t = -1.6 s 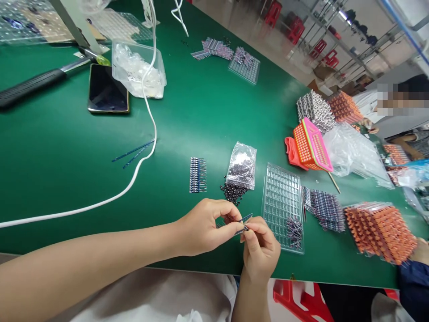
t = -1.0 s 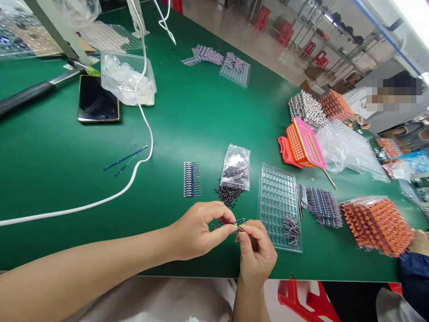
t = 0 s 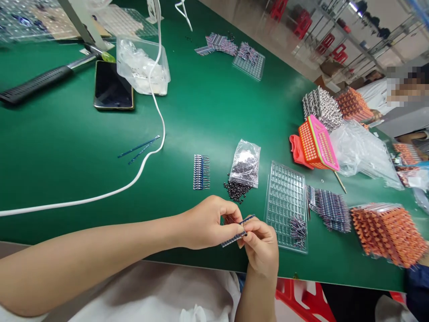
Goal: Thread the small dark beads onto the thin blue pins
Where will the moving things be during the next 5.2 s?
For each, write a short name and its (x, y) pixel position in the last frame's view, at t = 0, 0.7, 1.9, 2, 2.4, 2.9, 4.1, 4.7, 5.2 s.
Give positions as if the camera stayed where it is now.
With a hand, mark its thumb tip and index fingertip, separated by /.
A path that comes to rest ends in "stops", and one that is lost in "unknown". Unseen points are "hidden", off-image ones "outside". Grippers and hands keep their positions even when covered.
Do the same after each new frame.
comb-like strip of blue pins: (236, 233) (236, 234) (236, 231) (236, 232) (237, 230) (232, 229) (242, 222) (240, 224) (234, 199)
thin pin with dark bead: hidden hidden hidden hidden hidden hidden (250, 223) (299, 231) (302, 230)
left hand: (241, 229)/(239, 236) (241, 229)/(240, 237) (242, 228)/(238, 235) (243, 229)/(238, 236) (243, 228)/(238, 235) (242, 222)/(237, 224) (244, 221)/(241, 227) (248, 221)/(241, 223) (241, 193)/(236, 195)
right hand: (245, 234)/(244, 231) (245, 234)/(244, 231) (243, 232)/(244, 230) (243, 233)/(243, 230) (242, 232)/(243, 229) (250, 223)/(246, 220) (251, 223)/(245, 223) (302, 240)/(297, 236) (302, 237)/(303, 229)

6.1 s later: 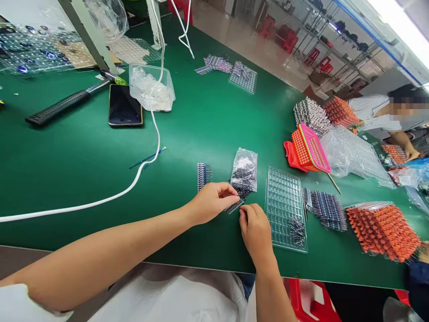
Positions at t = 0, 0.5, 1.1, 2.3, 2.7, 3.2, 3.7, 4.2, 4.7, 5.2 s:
comb-like strip of blue pins: (235, 203) (245, 222) (248, 224) (246, 222) (246, 217) (247, 218) (244, 221) (239, 227) stops
left hand: (240, 199)/(238, 199) (250, 223)/(246, 223) (250, 225)/(248, 224) (250, 223)/(247, 224) (249, 216)/(247, 216) (250, 218)/(248, 217) (249, 219)/(247, 218) (248, 223)/(244, 219) (247, 223)/(242, 222) (246, 224)/(242, 225)
right hand: (243, 210)/(239, 210) (257, 220)/(254, 221) (256, 223)/(256, 219) (253, 221)/(253, 218) (254, 224)/(254, 224) (254, 225)/(253, 223) (253, 223)/(251, 222) (252, 226)/(249, 225) stops

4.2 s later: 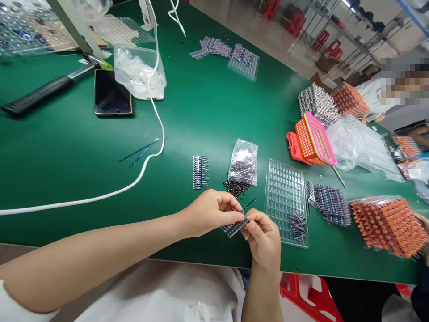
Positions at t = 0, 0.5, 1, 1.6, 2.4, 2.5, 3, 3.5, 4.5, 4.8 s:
comb-like strip of blue pins: (236, 224) (235, 224) (234, 225) (234, 226) (235, 221) (236, 221) (246, 214) (238, 227) (236, 192) (232, 189)
thin pin with dark bead: hidden hidden hidden hidden hidden hidden (248, 217) (243, 225) (291, 219) hidden
left hand: (244, 220)/(241, 215) (243, 219)/(239, 219) (243, 221)/(239, 221) (243, 223)/(238, 226) (244, 217)/(239, 219) (244, 215)/(239, 217) (244, 217)/(245, 211) (243, 224)/(239, 233) (240, 188)/(234, 190) (236, 184)/(231, 186)
right hand: (249, 222)/(247, 221) (247, 221)/(246, 221) (246, 224)/(245, 221) (243, 226)/(244, 223) (245, 219)/(243, 218) (250, 219)/(245, 216) (250, 217)/(249, 216) (248, 231)/(245, 225) (292, 226)/(289, 218) (249, 205)/(243, 200)

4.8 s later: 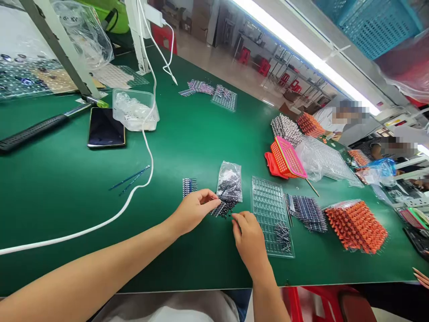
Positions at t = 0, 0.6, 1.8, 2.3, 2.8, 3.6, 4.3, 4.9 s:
comb-like strip of blue pins: (220, 206) (222, 217) (230, 235) (230, 235) (230, 234) (230, 235) (231, 238) (230, 234)
left hand: (223, 201)/(219, 204) (227, 213)/(224, 215) (237, 231)/(230, 232) (237, 230)/(230, 231) (236, 231)/(230, 231) (237, 230)/(230, 229) (238, 233)/(232, 233) (237, 227)/(230, 228)
right hand: (237, 220)/(231, 216) (238, 221)/(236, 224) (241, 234)/(242, 230) (240, 233)/(241, 230) (240, 232)/(239, 228) (241, 233)/(241, 228) (242, 233)/(241, 233) (241, 233)/(240, 229)

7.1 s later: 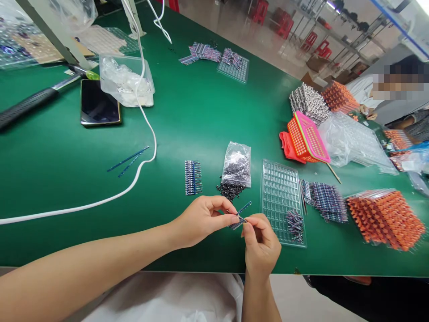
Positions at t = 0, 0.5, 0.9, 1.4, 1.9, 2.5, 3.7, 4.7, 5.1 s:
comb-like strip of blue pins: (237, 218) (233, 224) (232, 226) (229, 226) (229, 230) (228, 231) (227, 235) (237, 220) (234, 234)
left hand: (239, 218)/(236, 218) (241, 225)/(232, 217) (238, 229)/(233, 216) (238, 224)/(231, 222) (238, 226)/(231, 224) (237, 228)/(232, 226) (233, 231)/(230, 235) (236, 223)/(236, 218) (234, 233)/(233, 240)

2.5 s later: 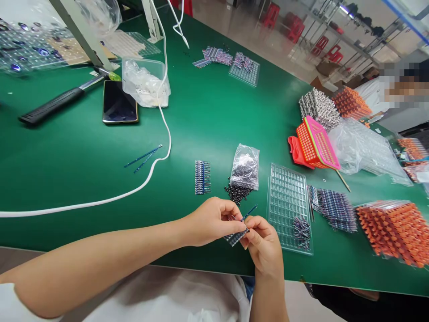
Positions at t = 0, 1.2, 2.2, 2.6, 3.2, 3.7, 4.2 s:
comb-like strip of blue pins: (237, 233) (236, 236) (246, 222) (243, 236) (241, 255) (235, 194) (235, 198)
thin pin with dark bead: hidden hidden hidden (246, 236) (248, 253) (303, 225) hidden
left hand: (246, 230)/(241, 228) (242, 233)/(239, 236) (245, 225)/(245, 220) (243, 235)/(242, 242) (243, 255)/(242, 257) (238, 193)/(234, 194) (238, 196)/(235, 195)
right hand: (248, 231)/(247, 229) (246, 237)/(246, 234) (253, 224)/(250, 224) (250, 240)/(248, 239) (248, 252)/(244, 254) (305, 228)/(305, 223) (243, 210)/(238, 206)

